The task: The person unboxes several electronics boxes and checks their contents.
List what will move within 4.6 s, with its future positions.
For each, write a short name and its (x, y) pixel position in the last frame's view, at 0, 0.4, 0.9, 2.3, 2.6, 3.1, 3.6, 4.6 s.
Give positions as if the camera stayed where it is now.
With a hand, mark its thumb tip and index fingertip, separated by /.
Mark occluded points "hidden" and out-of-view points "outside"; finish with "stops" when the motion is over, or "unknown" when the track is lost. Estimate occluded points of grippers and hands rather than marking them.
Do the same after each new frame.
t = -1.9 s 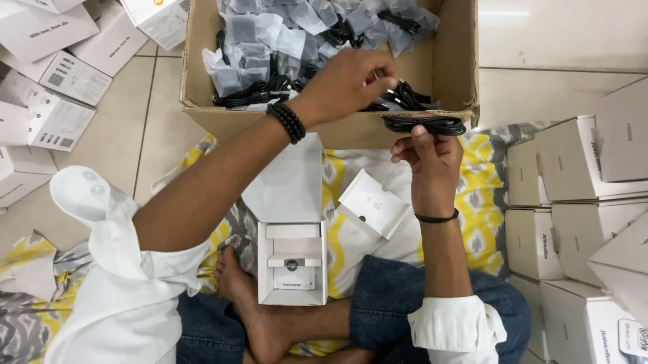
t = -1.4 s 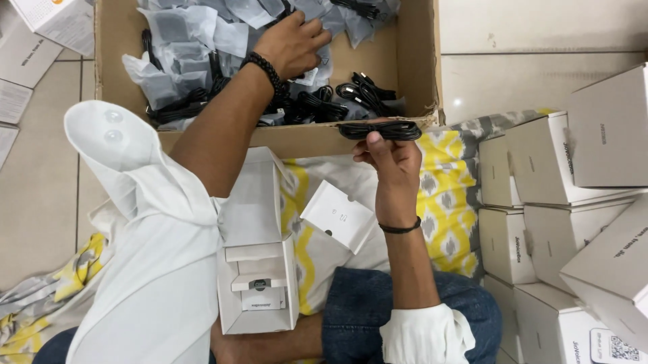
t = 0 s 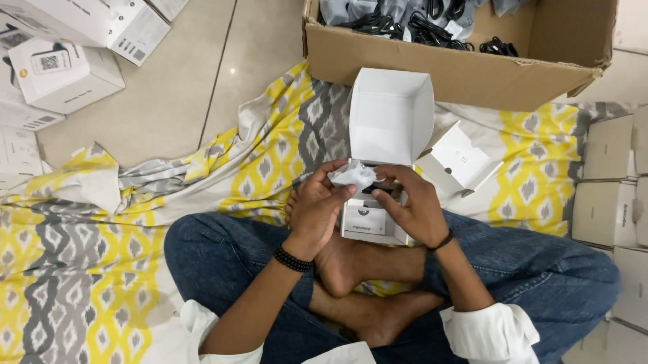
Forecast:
plastic-wrapped adapter: (352, 176) (355, 191) (383, 191) (379, 190) (367, 198) (371, 195) (381, 200) (377, 188)
left hand: (352, 189)/(347, 163) (360, 202)/(350, 180) (379, 215)/(373, 192) (367, 200)/(375, 187) (346, 186)/(367, 179) (375, 205)/(372, 178) (379, 211)/(374, 185) (357, 191)/(361, 173)
right hand: (374, 195)/(378, 174) (365, 211)/(372, 178) (399, 184)/(396, 183) (394, 189)/(395, 184) (387, 212)/(382, 205) (372, 222)/(381, 194) (387, 220)/(388, 203) (382, 203)/(381, 193)

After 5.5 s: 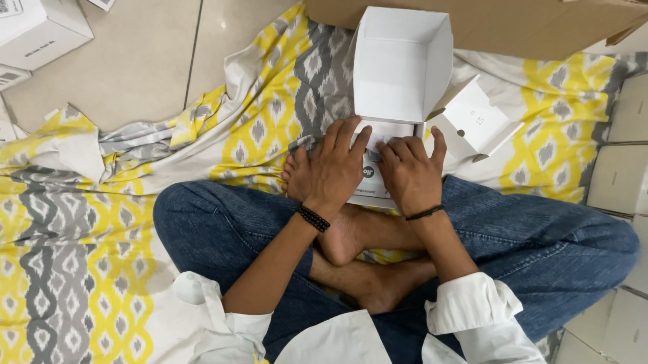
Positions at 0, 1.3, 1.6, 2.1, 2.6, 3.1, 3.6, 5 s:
white cardboard insert: (474, 119) (440, 164) (384, 155) (378, 153) (379, 152) (380, 149) (376, 150) (380, 163)
left hand: (356, 151)/(366, 128) (397, 202)/(391, 157) (347, 183)/(345, 151) (358, 184)/(351, 153) (352, 175)/(350, 142) (353, 163)/(351, 130) (354, 168)/(351, 138) (356, 188)/(355, 128)
right hand: (383, 161)/(380, 143) (441, 196)/(475, 160) (393, 188)/(423, 154) (387, 187)/(416, 153) (399, 190)/(419, 150) (398, 189)/(425, 147) (395, 185)/(417, 152) (398, 193)/(424, 140)

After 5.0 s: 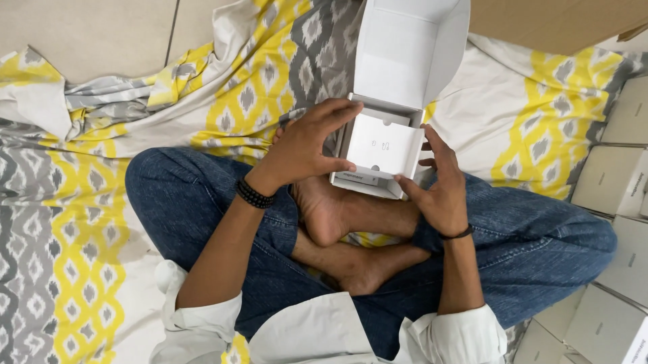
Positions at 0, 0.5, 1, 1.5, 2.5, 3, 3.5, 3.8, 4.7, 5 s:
white product box: (393, 106) (393, 106) (393, 106) (403, 109) (381, 136) (416, 124) (421, 115) (415, 109) (620, 133) outside
white cardboard insert: (383, 147) (379, 136) (386, 127) (386, 127) hidden hidden hidden hidden hidden hidden
left hand: (355, 171)/(359, 106) (353, 161)/(365, 103) (374, 77)/(341, 29) (326, 89)/(351, 45) (361, 126)/(348, 101) (354, 123)/(369, 92) (364, 112)/(372, 87) (366, 103)/(367, 87) (569, 164)/(580, 95) outside
right hand: (397, 179)/(429, 126) (391, 176)/(417, 128) (446, 103)/(454, 74) (527, 118)/(476, 81) (408, 141)/(430, 114) (493, 166)/(475, 111) (488, 160)/(479, 101) (480, 144)/(469, 106) (584, 183)/outside outside

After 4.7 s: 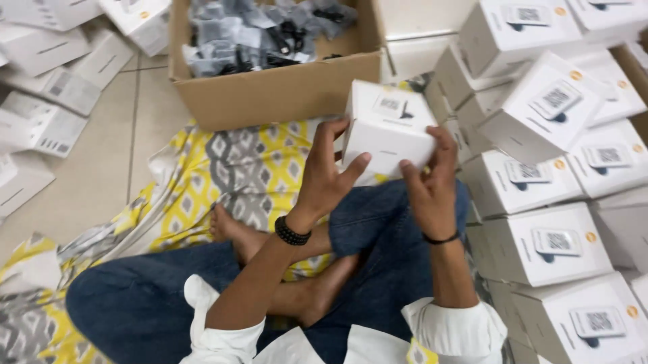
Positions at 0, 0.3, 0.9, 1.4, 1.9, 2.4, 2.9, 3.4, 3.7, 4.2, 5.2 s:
white product box: (390, 129) outside outside hidden hidden hidden hidden hidden hidden hidden hidden
white product box: hidden hidden hidden hidden outside outside (15, 179) (242, 143) (265, 149) (267, 156) (303, 169)
left hand: (368, 155)/(350, 122) (640, 170)/(638, 102) (599, 220)/(630, 182) (297, 187)/(293, 161) (87, 227)/(73, 217) outside (37, 190)/(1, 182) (300, 161)/(282, 139) (322, 162)/(316, 151) (252, 166)/(243, 164) (277, 176)/(274, 165)
right hand: (405, 164)/(429, 130) outside outside (291, 172)/(285, 133) (111, 213)/(96, 183) (20, 145)/(30, 107) (87, 188)/(82, 135) (289, 152)/(287, 139) (327, 152)/(320, 150) (298, 155)/(302, 159) (334, 181)/(335, 179)

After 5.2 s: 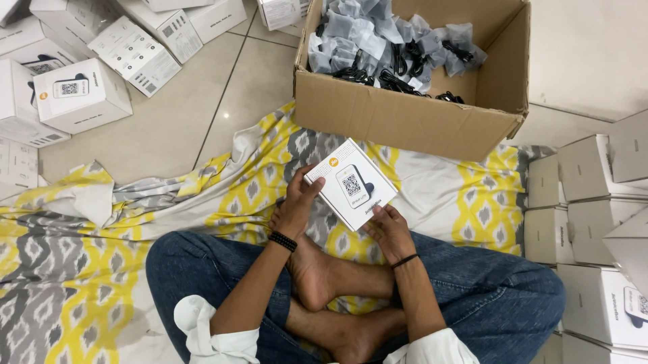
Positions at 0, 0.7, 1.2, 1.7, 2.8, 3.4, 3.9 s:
white product box: (351, 184) (372, 201) (366, 177) (361, 176) (367, 179) stops
white cardboard insert: hidden hidden (373, 212) (360, 218) (431, 199) stops
left hand: (322, 182)/(318, 167) (324, 177)/(333, 169) (333, 184)/(337, 180) (331, 183)/(329, 177) (356, 206)/(354, 195) (362, 199)/(358, 200) (357, 184)/(355, 177)
right hand: (376, 206)/(374, 204) (401, 210)/(392, 197) (361, 162)/(365, 133) (345, 198)/(348, 192) (423, 200)/(451, 169) (413, 208)/(406, 182) (383, 210)/(378, 190)

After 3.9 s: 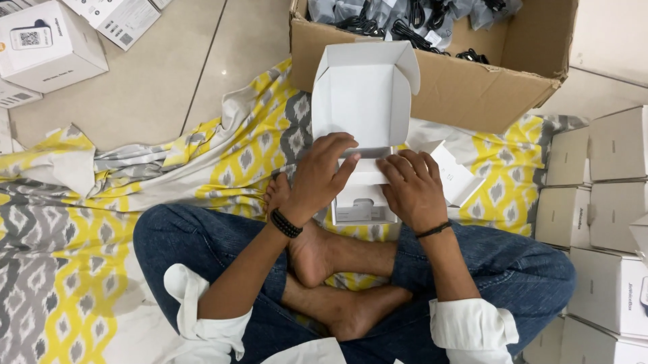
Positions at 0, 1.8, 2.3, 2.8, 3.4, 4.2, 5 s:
coiled black cable: hidden hidden (541, 50) (545, 39) (460, 111) (357, 175) (357, 175)
plastic-wrapped adapter: hidden hidden hidden hidden (443, 13) (368, 190) (352, 208)
right hand: (386, 184)/(381, 162) (482, 96)/(486, 92) (505, 91)/(490, 83) (502, 85)/(488, 79) (427, 150)/(425, 125) (363, 215)/(360, 197) (358, 227)/(374, 192)

